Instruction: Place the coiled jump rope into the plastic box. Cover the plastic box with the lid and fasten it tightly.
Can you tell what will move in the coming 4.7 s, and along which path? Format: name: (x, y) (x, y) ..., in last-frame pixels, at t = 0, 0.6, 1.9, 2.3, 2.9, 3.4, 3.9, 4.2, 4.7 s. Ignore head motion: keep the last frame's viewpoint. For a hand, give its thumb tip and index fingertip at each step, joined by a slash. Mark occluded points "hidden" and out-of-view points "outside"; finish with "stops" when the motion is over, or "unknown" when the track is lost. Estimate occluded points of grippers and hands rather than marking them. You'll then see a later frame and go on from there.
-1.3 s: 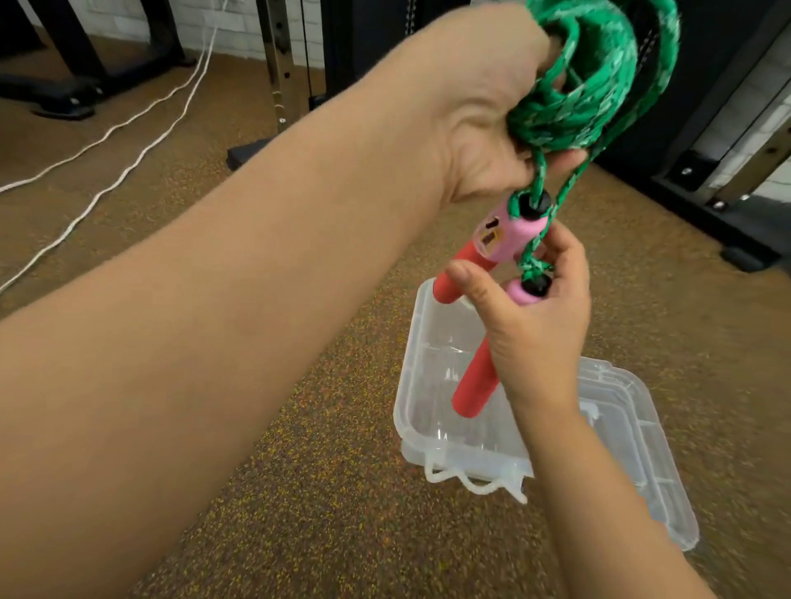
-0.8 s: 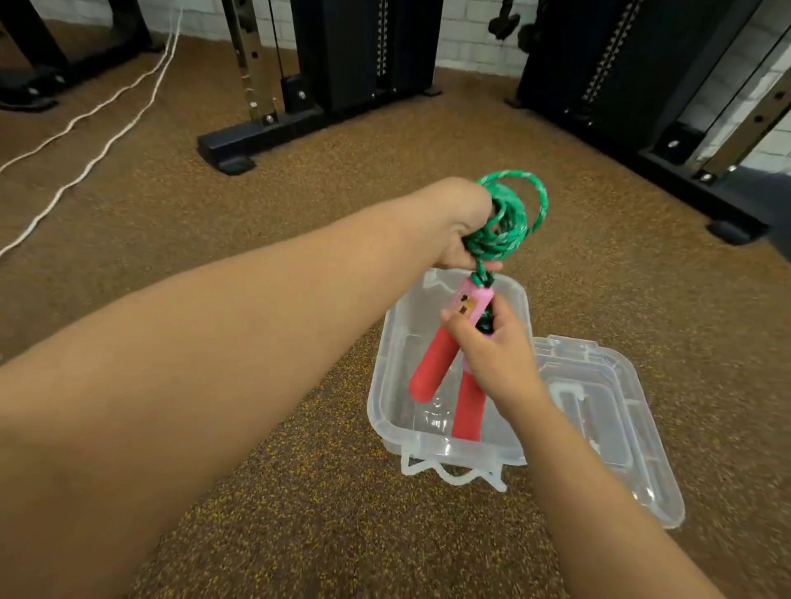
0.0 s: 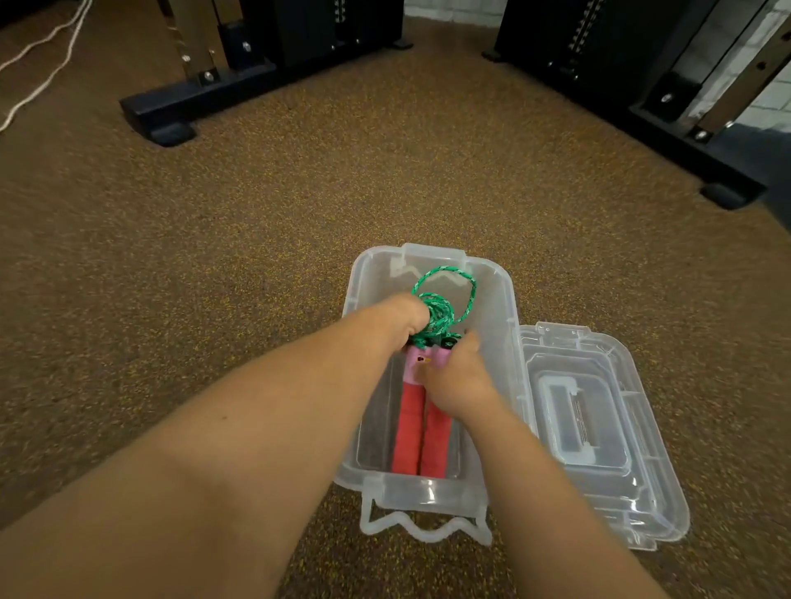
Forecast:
green jump rope with red and pink handles: (430, 358) (423, 363) (421, 383) stops
clear plastic lid with handle: (593, 426) (593, 426) (593, 426) (593, 426) (593, 426) (612, 435) (716, 430) (686, 321) (453, 316)
left hand: (422, 319)/(427, 327) (420, 345)/(412, 341) (421, 334)/(414, 322) (535, 360)/(537, 312) (583, 547)/(613, 484) (609, 563)/(625, 474) (730, 398)/(750, 371) (629, 253)/(629, 228) (379, 364)/(398, 348)
right hand: (420, 363)/(452, 335) (438, 346)/(447, 278) (439, 365)/(443, 323) (605, 355)/(574, 315) (640, 578)/(621, 508) (663, 547)/(647, 523) outside outside (536, 321)/(514, 306)

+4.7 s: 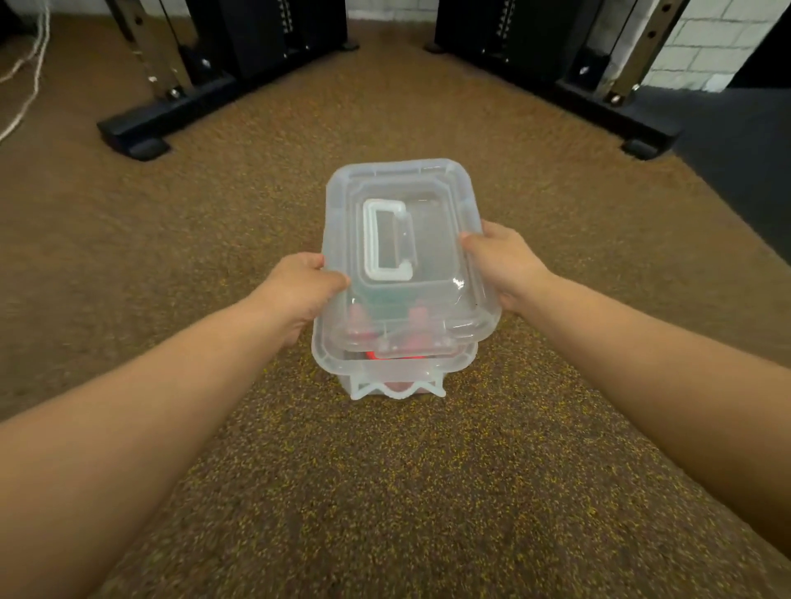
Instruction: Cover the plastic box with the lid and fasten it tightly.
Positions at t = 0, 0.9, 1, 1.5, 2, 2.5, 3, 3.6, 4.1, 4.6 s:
clear plastic lid with handle: (405, 253) (396, 283) (395, 285) (393, 288) (391, 287) (391, 289) (392, 287) (398, 304) (400, 314) (399, 317)
left hand: (349, 282)/(360, 267) (341, 310)/(328, 310) (341, 318)/(329, 317) (338, 333)/(334, 329) (394, 427)/(389, 293) (383, 396)/(392, 296) (400, 375)/(386, 281) (400, 243)/(384, 208) (396, 224)/(382, 193) (397, 213)/(369, 194)
right hand: (461, 241)/(447, 235) (445, 268)/(441, 280) (445, 268)/(439, 281) (448, 278)/(438, 284) (419, 406)/(410, 319) (418, 389)/(407, 314) (418, 379)/(399, 306) (432, 208)/(435, 217) (395, 200)/(395, 219) (394, 218)/(395, 204)

